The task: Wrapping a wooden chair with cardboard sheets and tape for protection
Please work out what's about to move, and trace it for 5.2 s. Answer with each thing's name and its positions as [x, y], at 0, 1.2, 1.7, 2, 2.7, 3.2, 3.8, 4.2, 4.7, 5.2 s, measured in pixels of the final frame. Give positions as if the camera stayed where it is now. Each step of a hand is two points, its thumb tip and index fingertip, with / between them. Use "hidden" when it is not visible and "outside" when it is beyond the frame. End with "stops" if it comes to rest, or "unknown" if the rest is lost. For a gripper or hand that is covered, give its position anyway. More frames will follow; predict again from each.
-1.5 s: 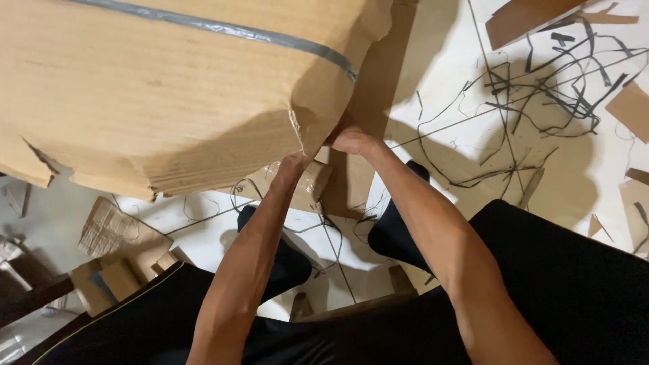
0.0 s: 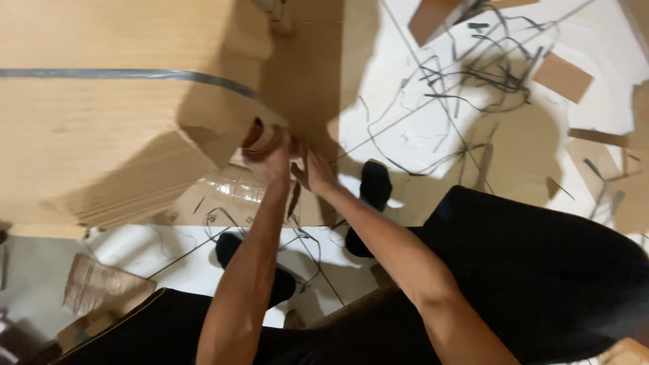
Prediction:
rolled cardboard sleeve: [270, 140] [303, 132] [308, 125] [294, 119] [303, 98] [290, 100] [261, 139] [251, 147] [236, 156] [221, 167]
tangle of grey plastic strips: [479, 73] [495, 58] [464, 72] [410, 102] [388, 102] stops
grey plastic tie strip: hidden hidden hidden hidden [415, 124] [462, 92] [440, 70] hidden hidden hidden
left hand: [278, 123]/[265, 124] [281, 139]/[264, 146] [276, 147]/[256, 153] [279, 135]/[261, 137] [284, 129]/[273, 136] [284, 124]/[273, 135] [292, 122]/[284, 123] [297, 116]/[292, 142] [289, 127]/[275, 132] [263, 130]/[270, 131]
right hand: [289, 163]/[294, 135] [482, 62]/[517, 50] [403, 108]/[437, 87] [356, 146]/[380, 123] [419, 110]/[427, 110] [478, 78]/[480, 78] [455, 78]/[448, 79] [298, 107]/[295, 103] [289, 122]/[287, 109] [298, 71]/[280, 94]

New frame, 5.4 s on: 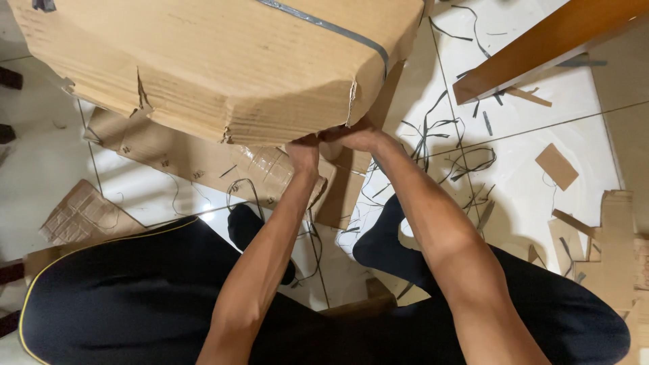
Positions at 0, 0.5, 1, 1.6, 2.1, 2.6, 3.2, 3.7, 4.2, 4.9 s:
rolled cardboard sleeve: [330, 147] [328, 143] [322, 136] [336, 128] stops
left hand: [311, 122]/[315, 130] [299, 118]/[304, 117] [297, 127]/[298, 121] [291, 130]/[299, 134] [295, 127]/[302, 132] [304, 133]/[308, 138] [305, 140]/[308, 146] [310, 146]/[314, 147] [341, 156]/[315, 139] [324, 135]/[319, 130]
right hand: [343, 119]/[329, 110] [322, 139]/[333, 104] [325, 140]/[337, 145] [329, 153]/[335, 155] [328, 159]/[324, 145] [320, 152]/[313, 136] [321, 136]/[319, 131] [324, 140]/[318, 135] [315, 139]/[315, 142] [331, 139]/[331, 141]

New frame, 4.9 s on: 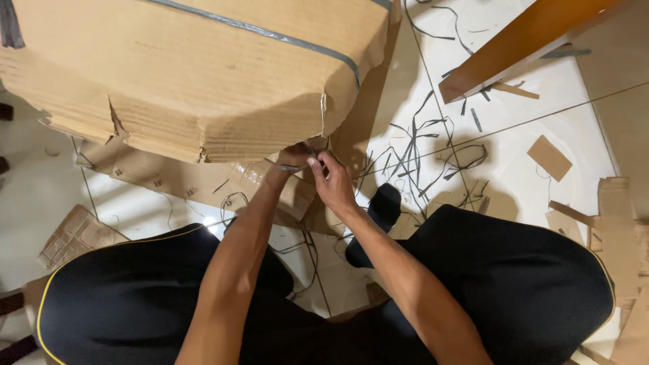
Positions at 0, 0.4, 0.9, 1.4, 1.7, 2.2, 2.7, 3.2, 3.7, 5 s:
grey plastic tie strip: [304, 160] [306, 156] [312, 162] [312, 156] [308, 158] [313, 149] [327, 142] [321, 146] [320, 142] [314, 159]
left hand: [310, 153]/[305, 149] [303, 151]/[297, 147] [312, 155]/[303, 161] [312, 157]/[310, 164] [316, 155]/[316, 159] [287, 145]/[290, 142] [284, 140]/[283, 137] [292, 143]/[291, 138] [301, 140]/[308, 141] [317, 150]/[311, 144]
right hand: [311, 160]/[312, 161] [312, 164]/[312, 161] [320, 170]/[315, 163] [319, 171]/[318, 167] [314, 168]/[316, 167] [338, 148]/[331, 152] [355, 134]/[352, 133] [346, 143]/[341, 145] [335, 143]/[335, 144] [315, 161]/[314, 161]

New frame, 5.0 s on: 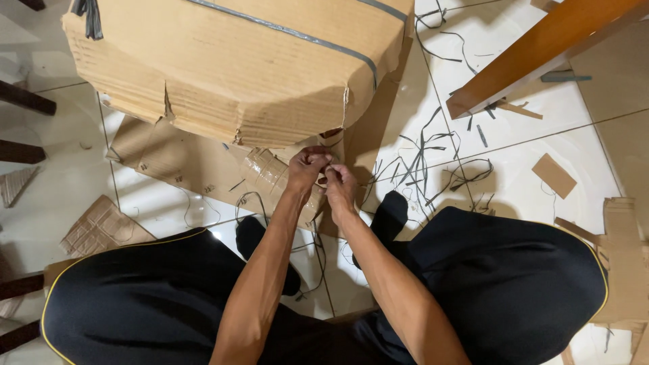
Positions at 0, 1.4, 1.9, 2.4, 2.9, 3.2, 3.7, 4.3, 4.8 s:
grey plastic tie strip: [327, 164] [328, 151] stops
left hand: [330, 156]/[325, 150] [326, 156]/[324, 151] [324, 157]/[323, 153] [317, 149]/[323, 153] [319, 154]/[322, 151] [315, 154]/[317, 151] [316, 188]/[314, 188] [324, 220]/[324, 205] [317, 213]/[316, 199]
right hand: [328, 166]/[327, 166] [330, 155]/[339, 154] [328, 156]/[328, 156] [329, 158]/[332, 157] [334, 154]/[331, 153] [347, 151]/[341, 151] [341, 207]/[339, 213] [332, 219]/[330, 219] [392, 195]/[398, 182]

